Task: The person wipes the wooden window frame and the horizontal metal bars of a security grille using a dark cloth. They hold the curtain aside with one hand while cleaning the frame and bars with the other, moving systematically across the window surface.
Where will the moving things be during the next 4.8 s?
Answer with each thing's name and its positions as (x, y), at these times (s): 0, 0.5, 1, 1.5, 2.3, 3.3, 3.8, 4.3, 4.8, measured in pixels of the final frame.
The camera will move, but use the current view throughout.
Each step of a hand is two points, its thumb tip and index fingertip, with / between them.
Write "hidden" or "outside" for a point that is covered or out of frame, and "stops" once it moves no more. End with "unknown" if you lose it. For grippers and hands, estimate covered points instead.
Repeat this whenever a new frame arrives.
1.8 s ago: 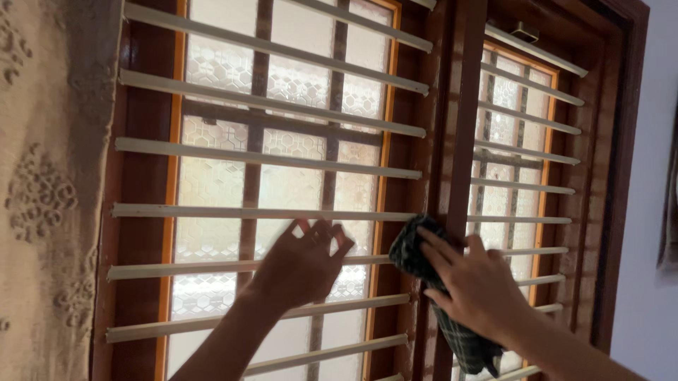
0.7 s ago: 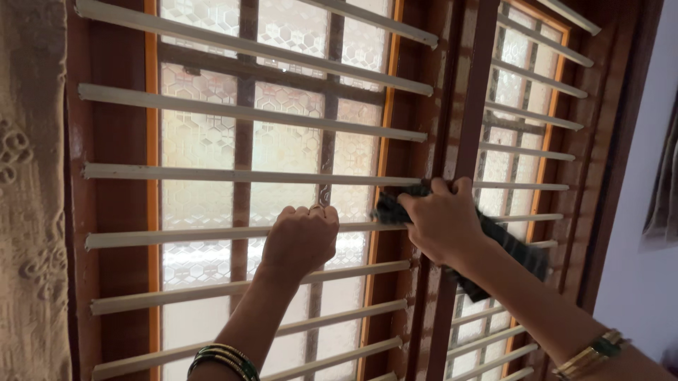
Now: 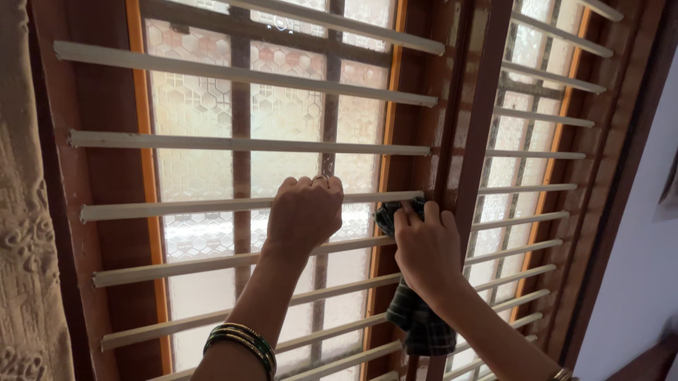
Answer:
dark green plaid cloth: (415, 284) (413, 299) (405, 329) (409, 346) outside outside outside outside outside
left hand: (325, 185)/(320, 204) (322, 193)/(318, 210) (323, 195)/(320, 210) (321, 199)/(316, 215) (322, 202)/(317, 212) (346, 334)/(347, 287) (324, 341)/(311, 348) (314, 361)/(313, 335) (316, 370)/(315, 330)
right hand: (413, 230)/(405, 214) (408, 250)/(404, 234) (404, 277)/(399, 264) (404, 284)/(401, 269) (405, 346)/(401, 316) (413, 365)/(400, 335) (390, 370)/(383, 348) (399, 361)/(390, 346) (401, 379)/(397, 365)

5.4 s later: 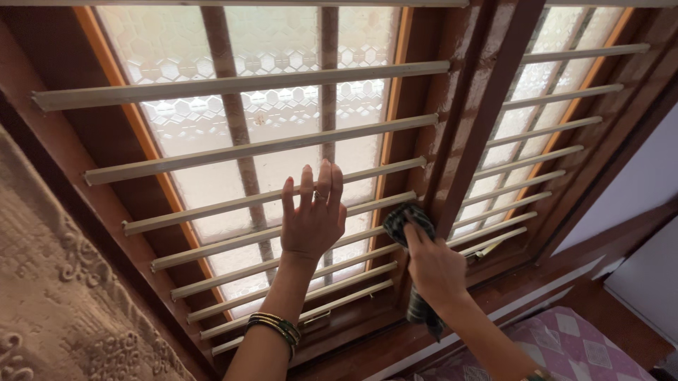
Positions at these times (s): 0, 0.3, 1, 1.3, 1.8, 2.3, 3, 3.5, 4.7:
dark green plaid cloth: (415, 265) (395, 268) (415, 276) (413, 293) (410, 290) (405, 296) (410, 298) (398, 308) (404, 321)
left hand: (335, 199)/(332, 165) (335, 199)/(333, 164) (339, 212)/(335, 178) (337, 233)/(340, 202) (336, 235)/(340, 202) (334, 234)/(339, 203) (332, 237)/(339, 204) (338, 246)/(337, 213) (319, 308)/(333, 258)
right hand: (416, 251)/(410, 224) (400, 242)/(397, 218) (421, 270)/(413, 244) (416, 280)/(403, 249) (408, 268)/(402, 241) (403, 261)/(395, 235) (411, 286)/(399, 261) (394, 285)/(387, 258) (389, 287)/(384, 270)

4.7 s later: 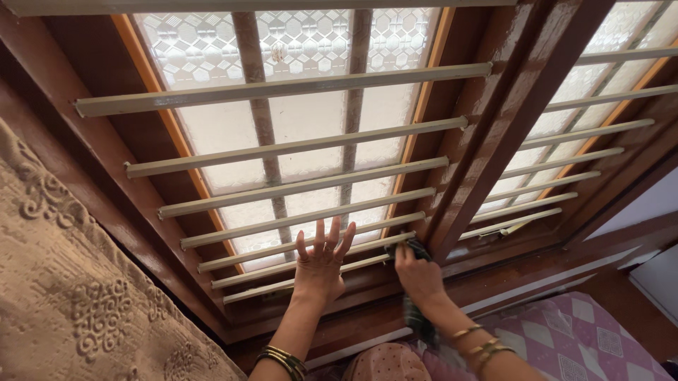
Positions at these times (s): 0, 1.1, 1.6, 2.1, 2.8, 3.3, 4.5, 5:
dark green plaid cloth: (415, 294) (407, 304) (388, 318) (373, 312) (398, 324) (397, 303) (465, 222) (527, 117)
left hand: (332, 271)/(351, 225) (329, 270)/(350, 223) (329, 270)/(348, 222) (333, 279)/(348, 225) (332, 276)/(350, 227) (331, 273)/(349, 225) (453, 200)/(439, 179) (387, 55)/outside
right hand: (404, 260)/(402, 243) (408, 284)/(402, 263) (393, 291)/(389, 274) (373, 291)/(365, 282) (394, 289)/(393, 269) (401, 314)/(390, 285) (439, 245)/(499, 206) (505, 144)/(532, 78)

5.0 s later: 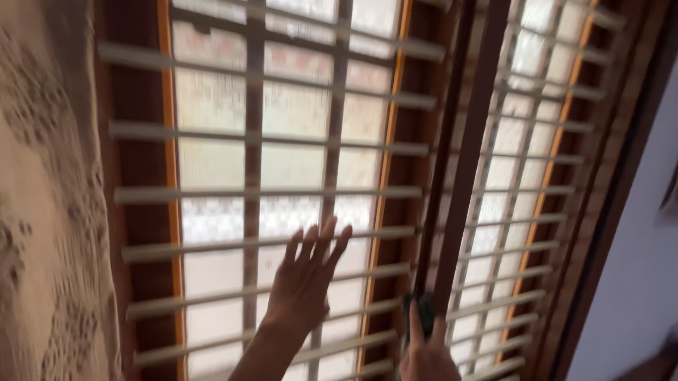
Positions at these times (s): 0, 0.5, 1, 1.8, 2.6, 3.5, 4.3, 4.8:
dark green plaid cloth: (422, 320) (433, 116) outside outside (422, 147) (484, 167) (491, 173) (466, 340)
left hand: (322, 287)/(344, 225) (324, 223)/(327, 192) (339, 41)/outside (342, 6)/outside (371, 134)/(373, 53) (358, 146)/(380, 51) (359, 166)/(382, 78) (358, 339)/(361, 274)
right hand: (414, 342)/(416, 293) (415, 129)/(439, 62) outside outside (415, 112)/(426, 101) (457, 150)/(449, 139) (474, 154)/(464, 123) (439, 310)/(429, 283)

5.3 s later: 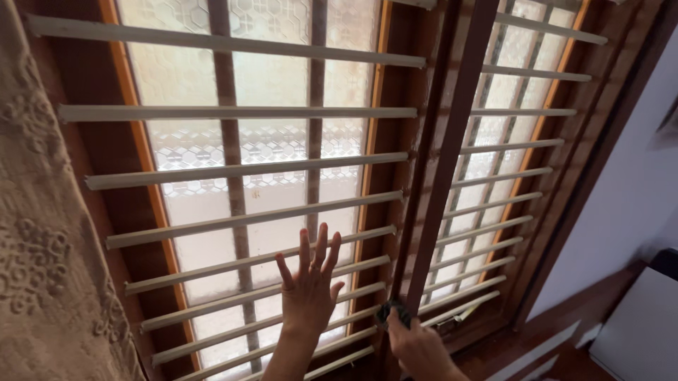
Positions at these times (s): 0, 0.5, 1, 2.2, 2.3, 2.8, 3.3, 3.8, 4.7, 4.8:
dark green plaid cloth: (396, 323) (398, 342) outside (332, 284) (338, 237) outside hidden hidden outside hidden
left hand: (345, 285)/(337, 237) (318, 288)/(330, 241) (328, 300)/(325, 242) (317, 268)/(311, 253) (315, 229)/(297, 210) unknown
right hand: (399, 337)/(390, 310) (395, 333)/(387, 308) outside/(363, 380) (363, 251)/(357, 231) (370, 197)/(374, 169) outside unknown

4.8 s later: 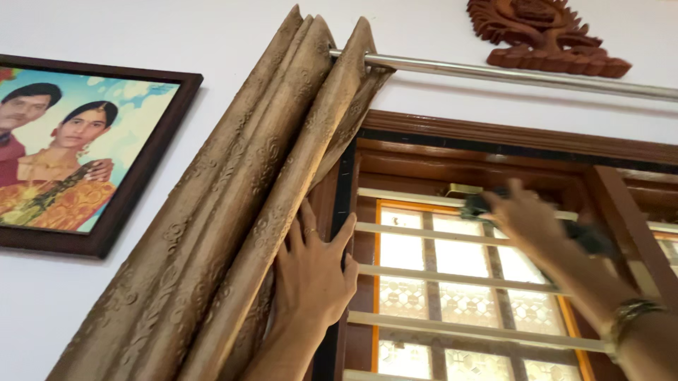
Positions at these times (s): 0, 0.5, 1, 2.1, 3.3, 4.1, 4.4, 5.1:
dark green plaid cloth: (540, 233) (460, 211) (633, 250) (501, 238) (511, 267) (425, 257) (555, 279) (621, 327)
brown embossed curtain: (228, 206) (225, 206) (219, 204) (201, 235) (196, 269) (190, 262) (188, 261) (198, 261)
left hand: (352, 254)/(353, 208) (359, 257)/(360, 210) (351, 255)/(353, 209) (356, 254)/(358, 208) (349, 267)/(348, 219) (344, 264)/(342, 217) (343, 268)/(340, 224) (337, 272)/(337, 232)
right hand: (500, 211)/(481, 183) (420, 193)/(394, 179) (564, 224)/(564, 216) (470, 217)/(462, 190) (461, 241)/(437, 219) (354, 214)/(356, 212) (487, 254)/(466, 222) (581, 265)/(594, 250)

